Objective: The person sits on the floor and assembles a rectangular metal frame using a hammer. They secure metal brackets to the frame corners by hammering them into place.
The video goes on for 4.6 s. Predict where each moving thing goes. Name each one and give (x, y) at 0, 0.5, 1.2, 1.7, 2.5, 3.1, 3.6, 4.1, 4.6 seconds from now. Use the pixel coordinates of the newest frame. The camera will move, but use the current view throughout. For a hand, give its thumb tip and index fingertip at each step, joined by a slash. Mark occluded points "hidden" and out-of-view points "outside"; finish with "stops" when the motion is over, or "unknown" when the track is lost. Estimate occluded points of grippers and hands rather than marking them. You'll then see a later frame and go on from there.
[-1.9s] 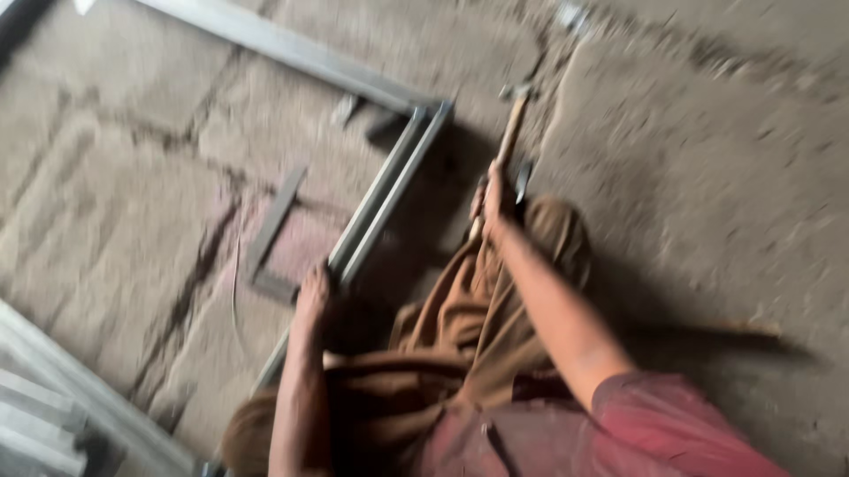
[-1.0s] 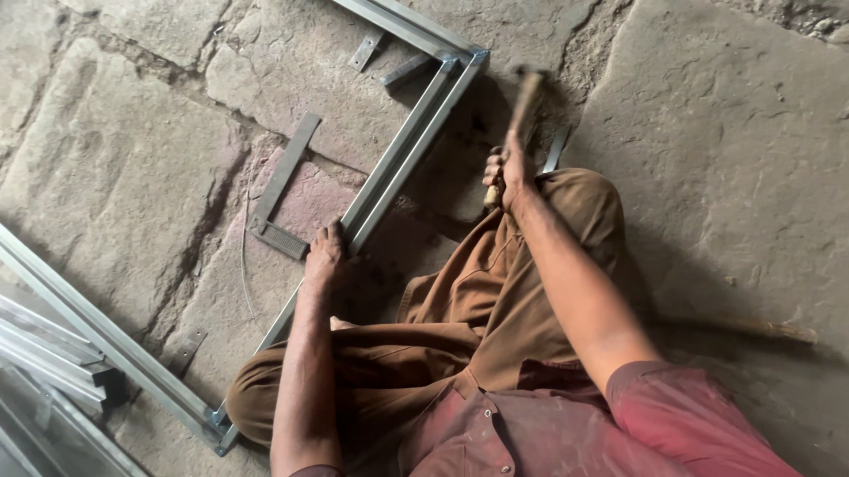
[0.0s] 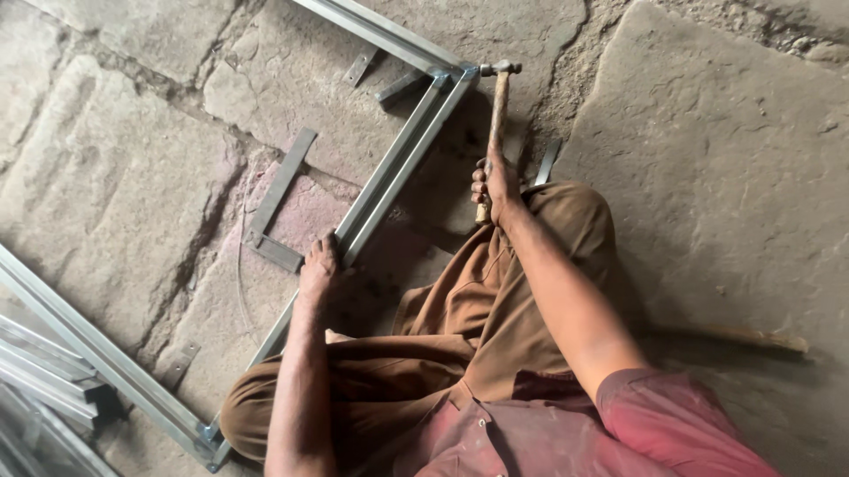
wooden-handled hammer: (497, 127) (485, 158) (489, 145) (483, 147) (487, 148) (482, 158) (484, 154) (501, 153) (489, 154)
left hand: (359, 274)/(328, 232) (354, 273)/(328, 235) (367, 256)/(328, 214) (353, 247)/(326, 211) (356, 260)/(329, 228) (357, 275)/(325, 238) (349, 278)/(318, 242) stops
right hand: (492, 137)/(478, 163) (479, 146)/(466, 176) (487, 130)/(471, 156) (477, 141)/(469, 157) (479, 150)/(482, 148) (456, 180)/(468, 183) (465, 176)/(475, 182) stops

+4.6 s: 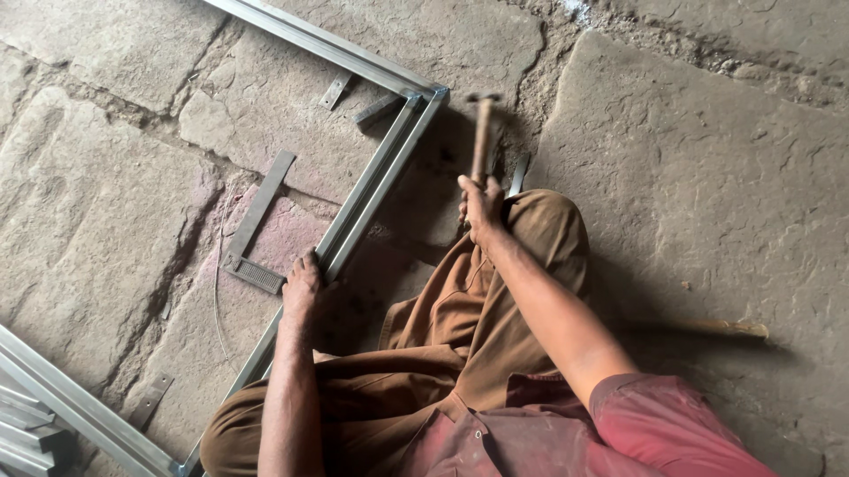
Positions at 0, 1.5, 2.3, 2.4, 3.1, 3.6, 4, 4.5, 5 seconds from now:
wooden-handled hammer: (480, 151) (490, 152) (489, 152) (493, 152) (474, 153) (470, 149) (472, 147) (468, 147) (461, 156)
right hand: (461, 174)/(471, 179) (464, 176)/(473, 179) (465, 174)/(473, 178) (464, 177)/(475, 180) (453, 175)/(462, 180) (455, 175)/(467, 175) (459, 173)/(468, 173) (455, 172)/(465, 173) (443, 178)/(451, 181)

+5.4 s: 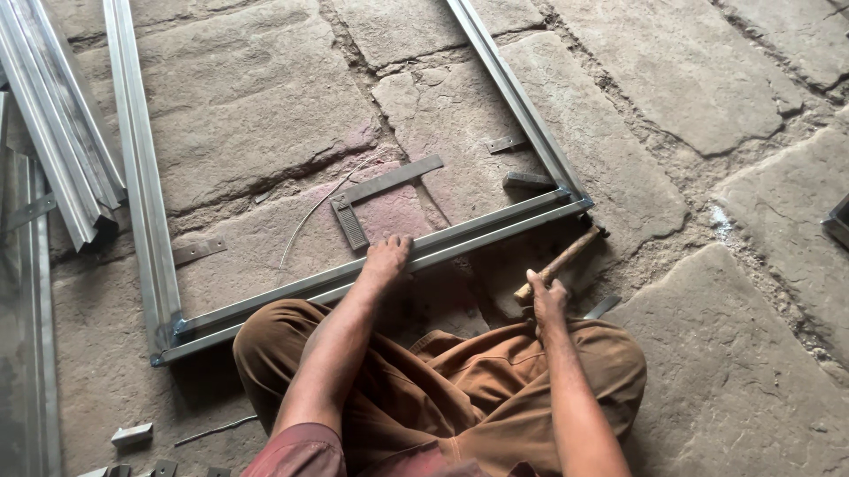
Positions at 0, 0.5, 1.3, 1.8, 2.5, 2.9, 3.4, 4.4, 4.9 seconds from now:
wooden-handled hammer: (561, 261) (579, 264) (581, 266) (578, 270) (579, 269) (591, 253) (574, 290) (592, 250) (615, 244)
left hand: (413, 276)/(413, 232) (413, 277)/(412, 232) (413, 265)/(413, 230) (408, 256)/(414, 227) (404, 260)/(413, 230) (405, 254)/(413, 228) (405, 253)/(414, 228) (408, 257)/(415, 229) (409, 263)/(412, 232)
right hand: (529, 269)/(533, 277) (557, 271)/(558, 279) (554, 270)/(559, 281) (554, 269)/(557, 278) (555, 270)/(558, 277) (564, 268)/(567, 276) (543, 268)/(548, 272) (539, 264)/(544, 271) (574, 264)/(571, 280)

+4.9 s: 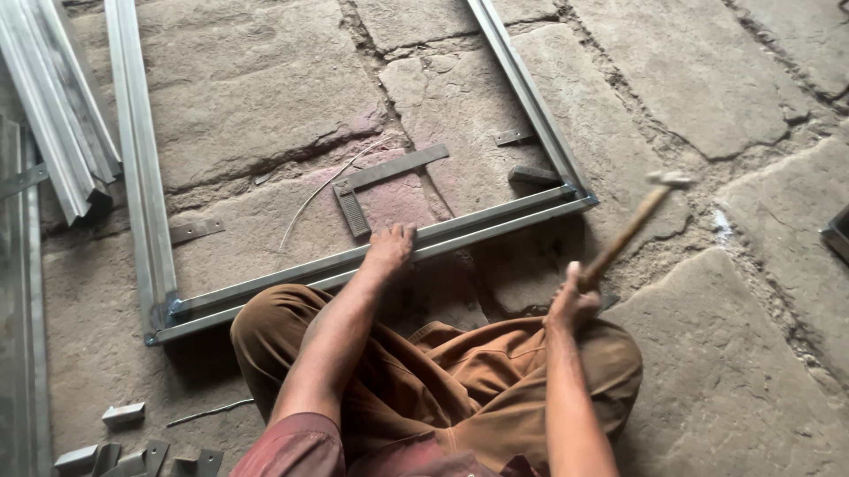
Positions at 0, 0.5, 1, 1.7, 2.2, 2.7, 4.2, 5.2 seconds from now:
wooden-handled hammer: (620, 242) (583, 284) (599, 271) (627, 281) (659, 274) (611, 267) (627, 267) (604, 269)
right hand: (577, 261)/(573, 276) (534, 264)/(540, 271) (571, 267)/(571, 279) (563, 270)/(568, 270) (595, 269)/(600, 278) (572, 265)/(573, 276) (570, 264)/(569, 275) (575, 266)/(578, 274)

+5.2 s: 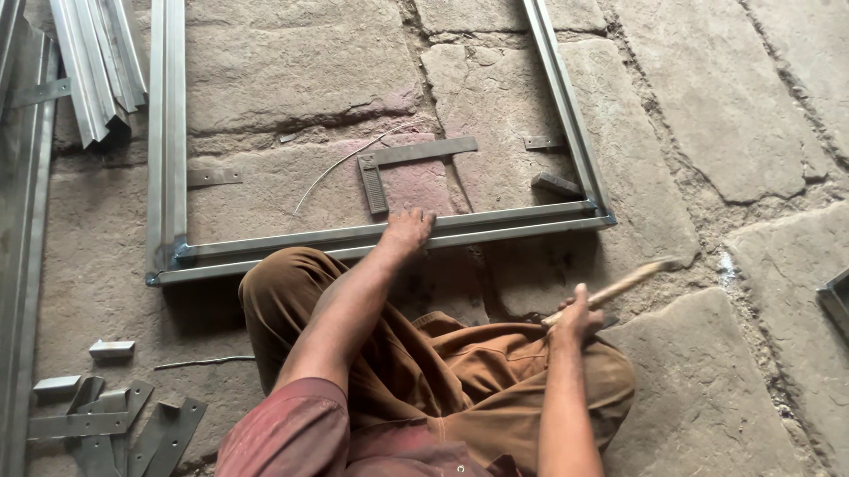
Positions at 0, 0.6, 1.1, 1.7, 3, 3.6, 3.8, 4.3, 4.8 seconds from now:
wooden-handled hammer: (613, 290) (623, 301) (646, 291) (606, 293) (625, 287) (623, 260) (603, 264) (616, 261) (627, 254)
left hand: (423, 244)/(435, 208) (426, 253)/(436, 208) (428, 236)/(439, 204) (425, 228)/(439, 205) (427, 228)/(436, 207) (415, 256)/(417, 210) stops

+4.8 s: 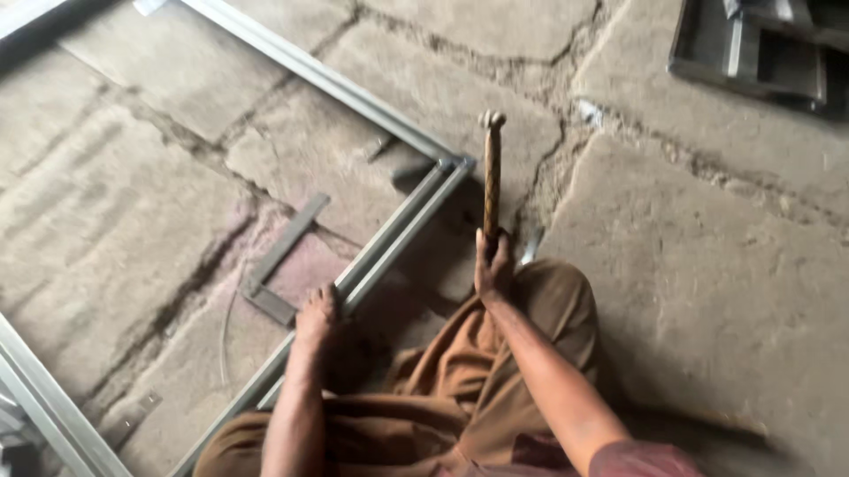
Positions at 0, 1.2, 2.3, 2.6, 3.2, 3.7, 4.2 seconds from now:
wooden-handled hammer: (492, 183) (488, 192) (498, 188) (496, 199) (489, 199) (514, 207) (489, 221)
right hand: (479, 230)/(490, 223) (477, 230)/(492, 236) (484, 228)/(497, 228) (485, 229)/(495, 238) (479, 226)/(494, 233) (504, 223)/(494, 235) (488, 227)/(474, 244)

